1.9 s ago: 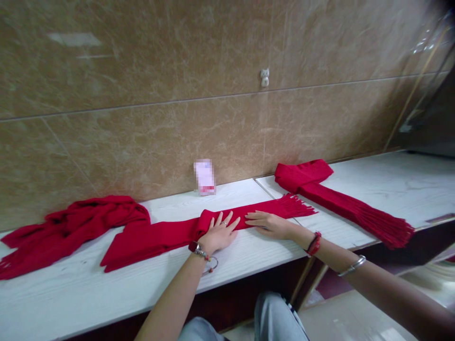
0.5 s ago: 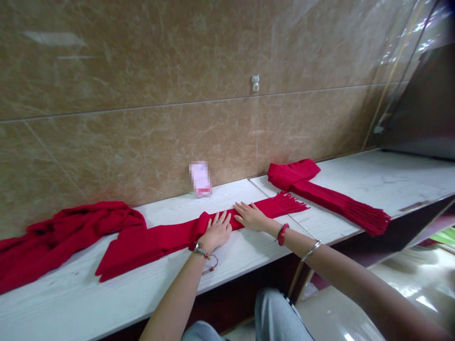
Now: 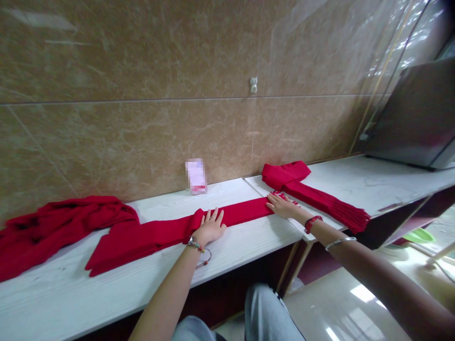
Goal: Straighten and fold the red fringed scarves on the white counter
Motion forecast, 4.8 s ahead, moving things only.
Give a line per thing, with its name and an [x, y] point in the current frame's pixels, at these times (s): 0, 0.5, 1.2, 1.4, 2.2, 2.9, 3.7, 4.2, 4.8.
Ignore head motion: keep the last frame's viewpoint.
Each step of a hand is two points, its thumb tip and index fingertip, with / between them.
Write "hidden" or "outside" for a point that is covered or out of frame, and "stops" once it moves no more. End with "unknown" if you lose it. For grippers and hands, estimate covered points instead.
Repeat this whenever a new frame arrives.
red fringed scarf folded into a long strip: [198, 225] [198, 223] [203, 224] [204, 223] [204, 227] stops
left hand: [224, 225]/[223, 213] [224, 225]/[221, 213] [223, 217]/[224, 205] [192, 217]/[190, 207] [183, 244]/[188, 232] [177, 238]/[190, 231] [178, 240]/[187, 235] [176, 239]/[186, 234] [177, 246]/[184, 244]
right hand: [270, 206]/[266, 204] [240, 216]/[235, 212] [233, 214]/[228, 206] [234, 214]/[229, 206] [227, 226]/[218, 219] [229, 223]/[220, 223] [230, 223]/[223, 220] [229, 223]/[225, 222] [232, 227]/[229, 228]

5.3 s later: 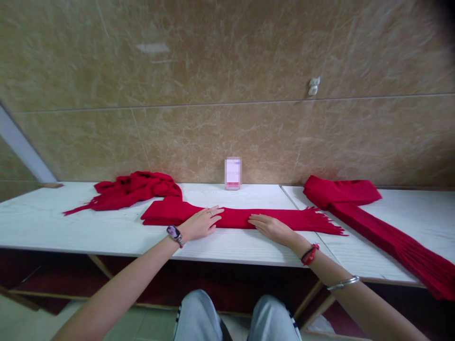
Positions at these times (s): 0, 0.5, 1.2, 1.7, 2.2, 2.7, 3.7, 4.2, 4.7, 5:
red fringed scarf folded into a long strip: [232, 218] [231, 218] [229, 216] [229, 215] [224, 218] [227, 221] [228, 223] [228, 222] [213, 221] [206, 223]
left hand: [216, 226]/[223, 220] [221, 219]/[225, 212] [219, 218]/[226, 211] [218, 219]/[225, 211] [198, 211]/[201, 203] [160, 223]/[156, 203] [160, 224]/[147, 202] [140, 217]/[131, 199] unknown
right hand: [257, 227]/[247, 223] [259, 227]/[246, 221] [234, 214]/[235, 203] [310, 223]/[300, 221] [220, 214]/[219, 203] [209, 221]/[206, 213] [210, 221]/[208, 215] [210, 222]/[207, 216] [211, 224]/[207, 216] [215, 227]/[210, 219]

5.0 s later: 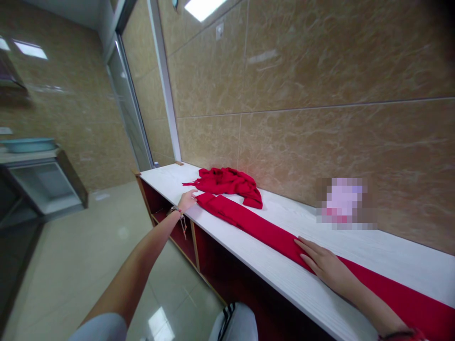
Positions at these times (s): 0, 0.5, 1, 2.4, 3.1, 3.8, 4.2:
red fringed scarf folded into a long strip: [286, 242] [277, 241] [267, 235] [269, 235] [272, 234] [269, 237] [267, 235]
left hand: [195, 200]/[197, 192] [185, 202]/[193, 198] [180, 197]/[182, 189] [221, 212]/[225, 205] [216, 211]/[221, 204] [199, 200]/[198, 196] [199, 198]/[200, 192]
right hand: [300, 256]/[293, 241] [291, 252]/[285, 235] [262, 250]/[256, 233] [236, 227]/[234, 218] [236, 226]/[235, 217] [207, 212]/[207, 203] [208, 213]/[204, 208]

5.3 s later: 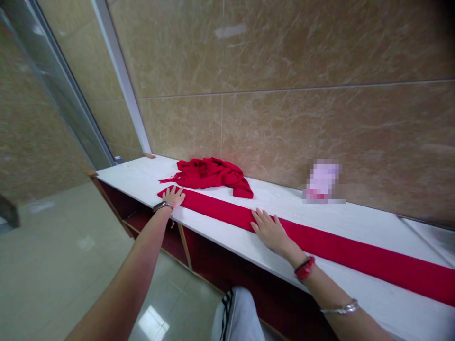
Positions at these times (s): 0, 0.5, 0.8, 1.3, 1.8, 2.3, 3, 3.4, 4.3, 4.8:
red fringed scarf folded into a long strip: [274, 227] [272, 227] [276, 226] [280, 225] [284, 226] [290, 228] [292, 230] [292, 230] [279, 227] [272, 225]
left hand: [183, 194]/[181, 188] [242, 207]/[242, 199] [238, 209]/[240, 202] [256, 204]/[258, 196] [293, 228]/[299, 220] [292, 240]/[296, 230] [293, 234]/[296, 237] [291, 238]/[305, 245] [251, 226]/[254, 224] [242, 220]/[246, 221]
right hand: [253, 226]/[251, 215] [259, 222]/[259, 211] [362, 258]/[345, 249] [415, 262]/[404, 242] outside [341, 257]/[325, 243] [355, 258]/[353, 263] [357, 262]/[350, 267] [296, 235]/[290, 221] [266, 229]/[263, 231]

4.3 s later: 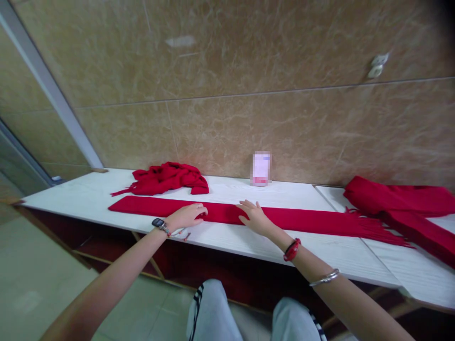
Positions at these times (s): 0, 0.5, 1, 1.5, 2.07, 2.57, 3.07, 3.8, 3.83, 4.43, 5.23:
red fringed scarf folded into a long strip: [226, 213] [221, 213] [220, 213] stops
left hand: [203, 218]/[207, 216] [195, 215]/[200, 215] [192, 216]/[196, 217] [173, 216]/[179, 217] [167, 214]/[169, 217] [162, 214]/[166, 215] [157, 215]/[164, 218] [135, 212]/[142, 208] [135, 211]/[142, 209] [120, 212]/[128, 212] [107, 211]/[115, 213]
right hand: [239, 216]/[235, 206] [215, 217]/[215, 220] [214, 216]/[214, 221] [212, 221]/[211, 222] [187, 218]/[186, 215] [181, 216]/[182, 219] [178, 222]/[172, 221] unknown

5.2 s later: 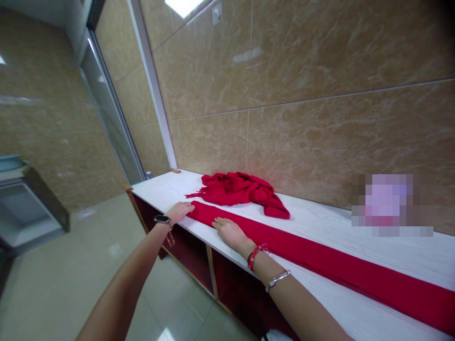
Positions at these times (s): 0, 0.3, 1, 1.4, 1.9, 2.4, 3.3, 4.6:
red fringed scarf folded into a long strip: [307, 253] [306, 252] [307, 253] [309, 253] [310, 252] [309, 253] [316, 253] [339, 260]
left hand: [185, 210]/[190, 214] [197, 206]/[202, 203] [210, 220]/[206, 207] [223, 212]/[224, 203] [226, 216]/[225, 208] [226, 215]/[225, 209] [224, 215]/[225, 209] [313, 246]/[313, 234]
right hand: [218, 229]/[212, 225] [216, 230]/[211, 226] [226, 226]/[226, 216] [231, 230]/[229, 219] [237, 237]/[231, 233] [234, 236]/[232, 232] [306, 264]/[293, 261] outside/[427, 278]

